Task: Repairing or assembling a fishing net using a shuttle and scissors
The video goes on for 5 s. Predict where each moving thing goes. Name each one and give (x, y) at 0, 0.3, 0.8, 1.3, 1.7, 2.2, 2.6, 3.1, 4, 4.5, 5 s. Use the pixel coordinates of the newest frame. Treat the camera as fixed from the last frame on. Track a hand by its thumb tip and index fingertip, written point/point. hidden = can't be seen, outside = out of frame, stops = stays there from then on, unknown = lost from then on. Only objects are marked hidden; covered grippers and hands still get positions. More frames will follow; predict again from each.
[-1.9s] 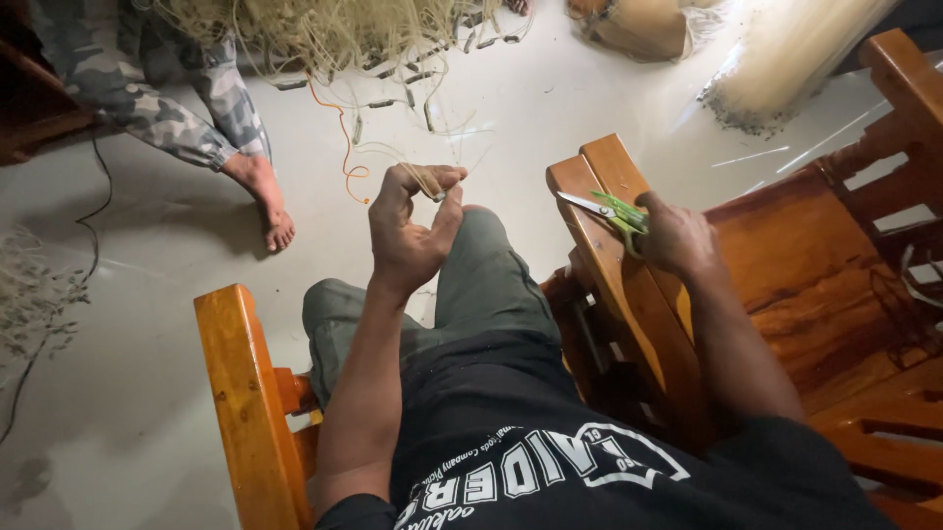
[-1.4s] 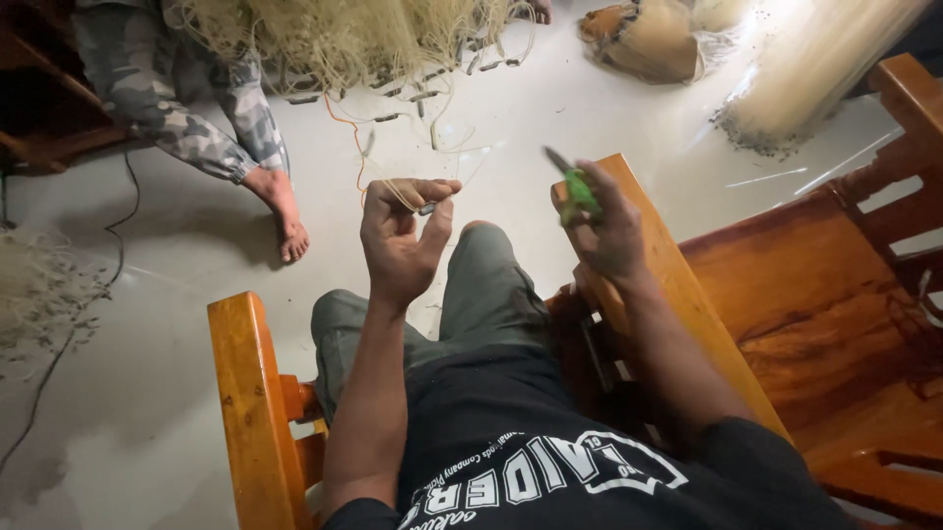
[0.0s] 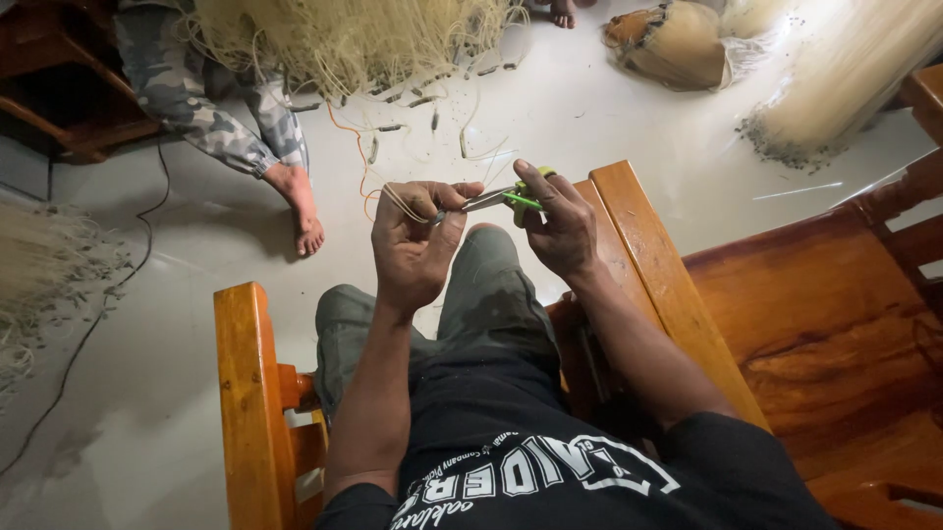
green-handled scissors: (511, 193) (510, 194) (513, 193) (610, 196) (619, 217) (621, 226) stops
green netting shuttle: (523, 200) (523, 201) (523, 203) (624, 171) (624, 205) (617, 160) (552, 176) (586, 199) (727, 87) (763, 101) (785, 108)
net line with sinker weights: (432, 218) (431, 219) (425, 219) (288, 187) (307, 171) (348, 183) (491, 185) (484, 183) (397, 161) (408, 94) (459, 82)
left hand: (463, 209)/(434, 222) (466, 211)/(437, 223) (460, 209)/(430, 220) (328, 188)/(290, 187) (305, 191)/(299, 154) (343, 178)/(336, 161) (473, 191)/(473, 172) (456, 205)/(457, 184) (242, 181)/(237, 160) (201, 93)/(203, 79) (245, 99)/(239, 91)
right hand: (525, 195)/(519, 164) (527, 194)/(518, 164) (528, 193)/(517, 168) (634, 206)/(627, 186) (634, 228)/(627, 221) (612, 197)/(599, 173) (513, 173)/(470, 158) (516, 205)/(495, 163) (675, 63)/(660, 60) (706, 68)/(697, 66) (766, 57)/(748, 57)

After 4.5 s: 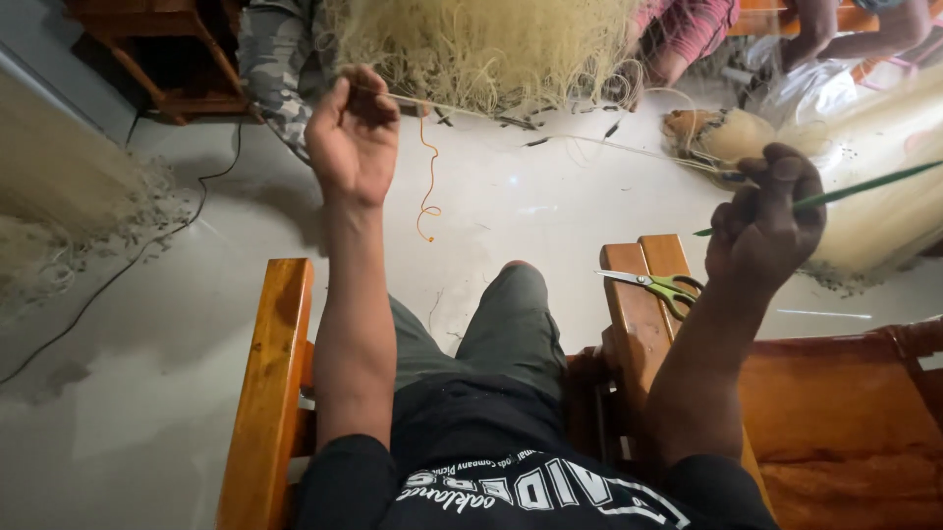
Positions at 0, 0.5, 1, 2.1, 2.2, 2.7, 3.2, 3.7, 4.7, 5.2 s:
green netting shuttle: (825, 199) (844, 210) (852, 215) (665, 177) (682, 188) (740, 192) (712, 181) (701, 188) (663, 176) (568, 213)
net line with sinker weights: (516, 124) (559, 125) (559, 165) (573, 191) (576, 186) (601, 157) (529, 165) (499, 187) (475, 199) (505, 243)
left hand: (344, 83)/(350, 73) (371, 97)/(366, 90) (372, 115)/(365, 122) (608, 193)/(599, 199) (604, 194)/(595, 198) (502, 136)/(526, 123) (399, 170)/(383, 167) (346, 175)/(334, 153) (344, 210)/(331, 199) (479, 221)/(463, 212)
right hand: (779, 161)/(770, 158) (833, 164)/(817, 160) (844, 166)/(827, 167) (624, 189)/(602, 193) (625, 185)/(610, 166) (670, 190)/(676, 179) (667, 165)/(671, 165) (666, 166)/(667, 164) (619, 177)/(622, 172) (539, 212)/(514, 220)

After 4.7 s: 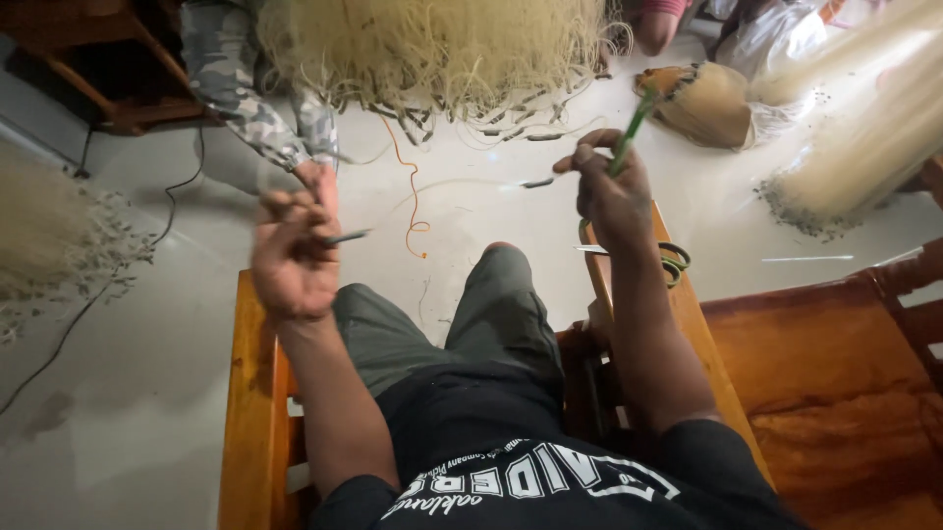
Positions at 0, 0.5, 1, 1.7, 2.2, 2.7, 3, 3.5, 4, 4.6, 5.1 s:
green-handled scissors: (663, 259) (663, 259) (663, 259) (663, 259) (663, 259) (663, 259) (663, 259) (663, 259) (622, 249) (633, 250) (621, 226)
green netting shuttle: (625, 141) (531, 190) (567, 178) (536, 196) (554, 191) (553, 183) (553, 179) (536, 186) (630, 237) (645, 238) (630, 232)
net line with sinker weights: (435, 185) (470, 229) (480, 207) (455, 215) (472, 229) (464, 216) (463, 222) (432, 222) (406, 215) (405, 219) (405, 224)
left hand: (301, 211)/(283, 201) (440, 208)/(423, 201) (442, 191)/(423, 185) (417, 196)/(431, 200) (419, 212)/(439, 228) (432, 217)/(422, 230) (438, 220)/(419, 228) (422, 217)/(405, 224) (406, 212)/(391, 218) (423, 212)/(395, 223) (426, 215)/(401, 225)
right hand: (580, 147)/(583, 141) (501, 193)/(478, 203) (503, 196)/(503, 178) (472, 210)/(484, 202) (500, 199)/(499, 191) (498, 197)/(501, 187) (497, 196)/(500, 188) (510, 207)/(514, 195) (639, 257)/(634, 237) (654, 266)/(651, 237) (637, 258)/(632, 229)

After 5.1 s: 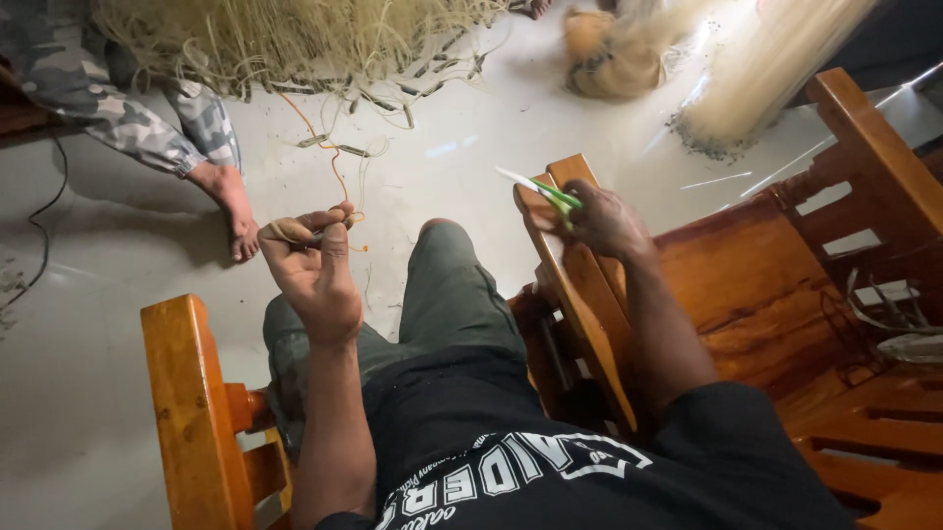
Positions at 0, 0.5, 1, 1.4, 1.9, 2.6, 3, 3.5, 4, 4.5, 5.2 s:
green-handled scissors: (548, 193) (446, 200) (436, 227) (442, 218) (442, 215) (430, 204) (419, 206) (421, 206) (427, 202) (382, 221) (394, 201)
green netting shuttle: (558, 194) (457, 233) (442, 270) (446, 258) (445, 254) (446, 238) (443, 234) (446, 235) (455, 233) (435, 243) (447, 213)
net line with sinker weights: (312, 236) (342, 195) (323, 194) (314, 205) (337, 200) (331, 222) (349, 214) (353, 217) (313, 221) (276, 232) (306, 236)
left hand: (336, 221)/(308, 238) (359, 183)/(334, 199) (329, 192)/(304, 204) (327, 197)/(304, 210) (341, 200)/(317, 212) (354, 210)/(327, 230) (365, 213)/(341, 228) (373, 218)/(351, 226) (331, 215)/(303, 231) (306, 215)/(267, 233) (329, 209)/(298, 244)
right hand: (569, 220)/(559, 191) (437, 228)/(442, 178) (428, 246)/(419, 210) (427, 239)/(423, 197) (432, 235)/(424, 195) (438, 216)/(428, 183) (436, 215)/(425, 180) (442, 210)/(427, 180) (434, 207)/(432, 176) (407, 228)/(402, 185) (456, 210)/(417, 170)

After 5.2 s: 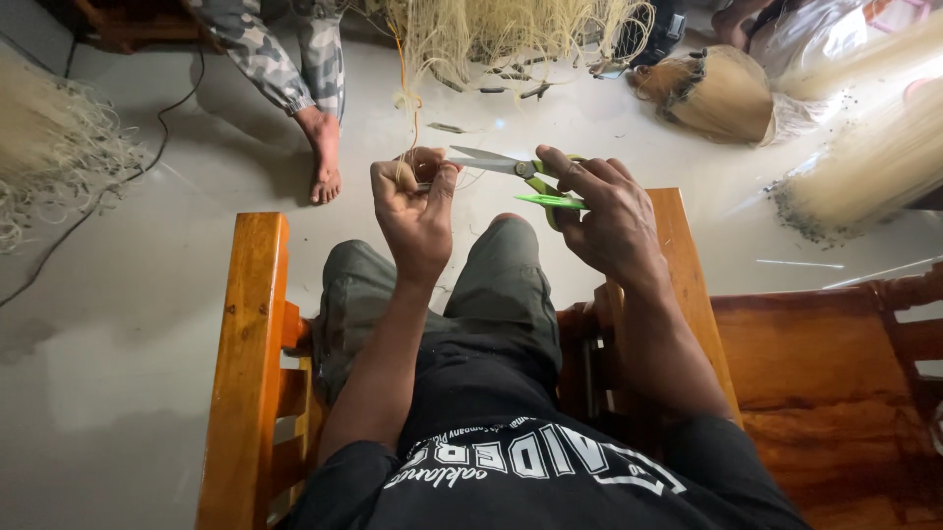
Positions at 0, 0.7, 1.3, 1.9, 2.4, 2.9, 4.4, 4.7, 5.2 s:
green-handled scissors: (526, 169) (527, 171) (537, 164) (543, 168) (553, 160) (530, 165) (529, 181) stops
green netting shuttle: (553, 202) (550, 203) (568, 201) (581, 212) (589, 203) (567, 204) stops
net line with sinker weights: (423, 184) (431, 171) (425, 184) (421, 162) (444, 175) (425, 160) (431, 170) stops
left hand: (450, 165)/(414, 189) (453, 169)/(427, 197) (467, 161)/(424, 185) (398, 129)/(407, 133) (420, 132)/(432, 136) (434, 142)/(420, 153) (452, 162)/(427, 173) (457, 160)/(431, 171) (458, 157)/(433, 169)
right hand: (560, 202)/(540, 152) (558, 201)/(537, 147) (558, 192)/(548, 144) (568, 191)/(556, 146) (552, 189)/(563, 138) (551, 206)/(546, 149) (560, 216)/(540, 167) stops

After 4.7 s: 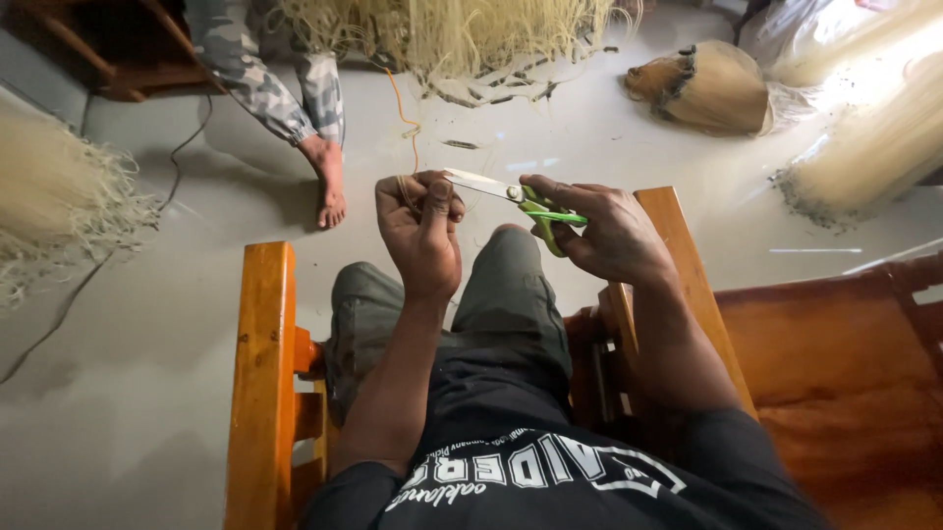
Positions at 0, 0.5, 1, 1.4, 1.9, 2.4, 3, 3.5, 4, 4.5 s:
green-handled scissors: (517, 194) (519, 196) (520, 196) (517, 209) (504, 223) (509, 219) (533, 199) (534, 184) (529, 190) (530, 193)
green netting shuttle: (558, 216) (559, 217) (563, 218) (560, 241) (547, 255) (552, 251) (583, 235) (566, 211) (565, 215) (567, 220)
net line with sinker weights: (420, 191) (419, 193) (423, 197) (416, 196) (406, 207) (420, 201) (432, 204) (433, 213) (443, 209) (442, 210)
left hand: (443, 184)/(420, 196) (443, 181)/(421, 194) (445, 181)/(418, 194) (435, 186)/(416, 193) (418, 195)/(407, 195) (412, 191)/(400, 195) (417, 196)/(410, 195) (417, 200)/(413, 194) (428, 205)/(428, 199) (430, 205)/(428, 200)
right hand: (551, 229)/(524, 181) (553, 228)/(525, 181) (548, 233)/(532, 181) (555, 243)/(532, 189) (545, 246)/(520, 202) (551, 241)/(526, 199) (559, 228)/(543, 182) (561, 216)/(538, 160) (562, 214)/(533, 162) (552, 211)/(532, 165)

